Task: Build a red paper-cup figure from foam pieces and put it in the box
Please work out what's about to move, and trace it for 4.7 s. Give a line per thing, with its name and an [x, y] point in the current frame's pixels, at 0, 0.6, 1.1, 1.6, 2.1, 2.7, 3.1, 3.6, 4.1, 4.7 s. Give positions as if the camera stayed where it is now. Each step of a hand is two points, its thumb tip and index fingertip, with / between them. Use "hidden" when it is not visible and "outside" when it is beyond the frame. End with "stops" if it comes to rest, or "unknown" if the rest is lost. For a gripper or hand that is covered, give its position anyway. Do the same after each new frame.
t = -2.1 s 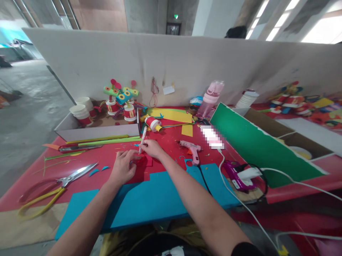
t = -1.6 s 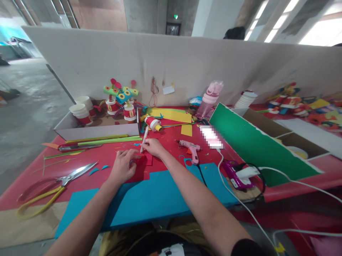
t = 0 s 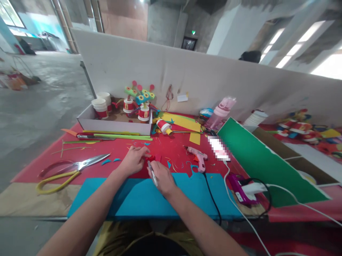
white pen: [153, 174] [151, 174] [158, 170] [163, 164] [164, 166] [166, 148] [171, 142] [166, 148] [166, 148] [158, 150]
small red foam sheet: [154, 159] [154, 159] [151, 164] [151, 165] [151, 165] [154, 159] [154, 159] [154, 159] [154, 157] [149, 139]
red bottle cap: [150, 158] [149, 158] [149, 159] [149, 159] [149, 159] [147, 152] [128, 147] [110, 146] stops
left hand: [139, 161]/[149, 155] [140, 162]/[149, 156] [139, 162]/[148, 157] [139, 162]/[149, 157] [139, 162]/[148, 157] [146, 155]/[151, 150] [130, 147]/[131, 141] [145, 153]/[146, 154] [148, 158]/[146, 156] [143, 142]/[140, 146]
right hand: [149, 168]/[150, 169] [149, 167]/[149, 168] [154, 165]/[155, 168] [158, 160]/[158, 164] [156, 162]/[157, 166] [167, 144]/[162, 139] [168, 142]/[164, 139] [167, 147]/[159, 143] [168, 146]/[161, 142] [159, 149]/[151, 145]

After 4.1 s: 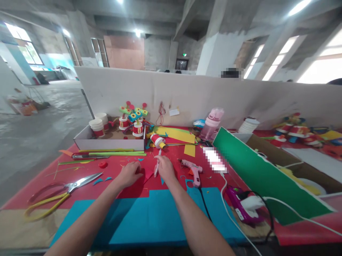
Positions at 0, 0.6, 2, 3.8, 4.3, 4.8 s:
white pen: [158, 163] [149, 166] [133, 174] stops
small red foam sheet: [146, 174] [139, 155] [138, 150] [138, 151] stops
red paper-cup figure with yellow head: [158, 141] [158, 141] [164, 139] hidden [162, 146] [161, 146]
left hand: [140, 174]/[139, 172] [133, 158]/[131, 162] [132, 155]/[133, 157] [131, 156]/[132, 158] [131, 156]/[132, 157] [135, 158]/[135, 160]
right hand: [161, 161]/[154, 157] [151, 164]/[144, 161] [161, 138]/[165, 139] unknown

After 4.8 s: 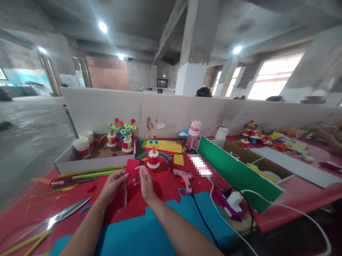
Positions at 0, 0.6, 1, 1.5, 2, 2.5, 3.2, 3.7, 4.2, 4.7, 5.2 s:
small red foam sheet: [133, 168] [137, 171] [139, 192] stops
left hand: [129, 173]/[128, 175] [133, 178]/[132, 179] [133, 153]/[132, 150] [160, 142]/[158, 142] [159, 149]/[156, 145] [160, 145]/[158, 142] [155, 151]/[152, 143] [160, 149]/[158, 146] [158, 153]/[155, 149] stops
right hand: [141, 167]/[136, 171] [133, 176]/[134, 173] [157, 152]/[163, 147] [153, 153]/[158, 151] [154, 152]/[159, 149] [159, 151]/[158, 150] [157, 152]/[157, 151] [154, 154]/[157, 151] [154, 154]/[159, 148] stops

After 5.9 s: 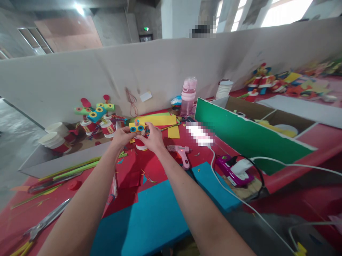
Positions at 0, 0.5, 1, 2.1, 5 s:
small red foam sheet: [130, 179] [130, 179] [130, 179] [130, 179] [155, 133]
red paper-cup figure with yellow head: [141, 140] [141, 140] [139, 139] [135, 141] [138, 133]
left hand: [142, 134]/[139, 130] [142, 132]/[139, 129] [138, 130]/[135, 126] [120, 173]/[122, 171] [147, 141]/[135, 137]
right hand: [137, 136]/[143, 124] [137, 136]/[144, 123] [137, 134]/[142, 123] [135, 139]/[132, 142] [158, 135]/[156, 140]

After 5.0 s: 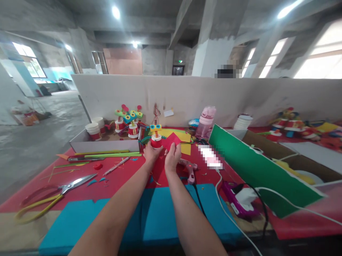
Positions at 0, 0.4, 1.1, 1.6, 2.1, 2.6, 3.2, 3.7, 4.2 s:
small red foam sheet: [171, 142] [171, 142] [162, 144] [150, 148] [157, 144] [157, 142] [160, 143] [153, 144] [152, 143]
scissors with red and yellow handles: [60, 191] [60, 191] [65, 189] [52, 189] [128, 153] [131, 161] [134, 161] stops
left hand: [162, 148]/[153, 142] [162, 147]/[153, 142] [74, 183]/[76, 182] [46, 194]/[52, 178] [129, 155]/[129, 147] [132, 163]/[135, 159] [130, 165]/[134, 158] stops
right hand: [174, 143]/[172, 147] [174, 143]/[171, 147] [162, 144]/[163, 149] [150, 151]/[151, 153] [157, 145]/[158, 146] [155, 144]/[159, 146] [157, 144]/[162, 146] [152, 147]/[156, 147] [150, 148]/[153, 148]

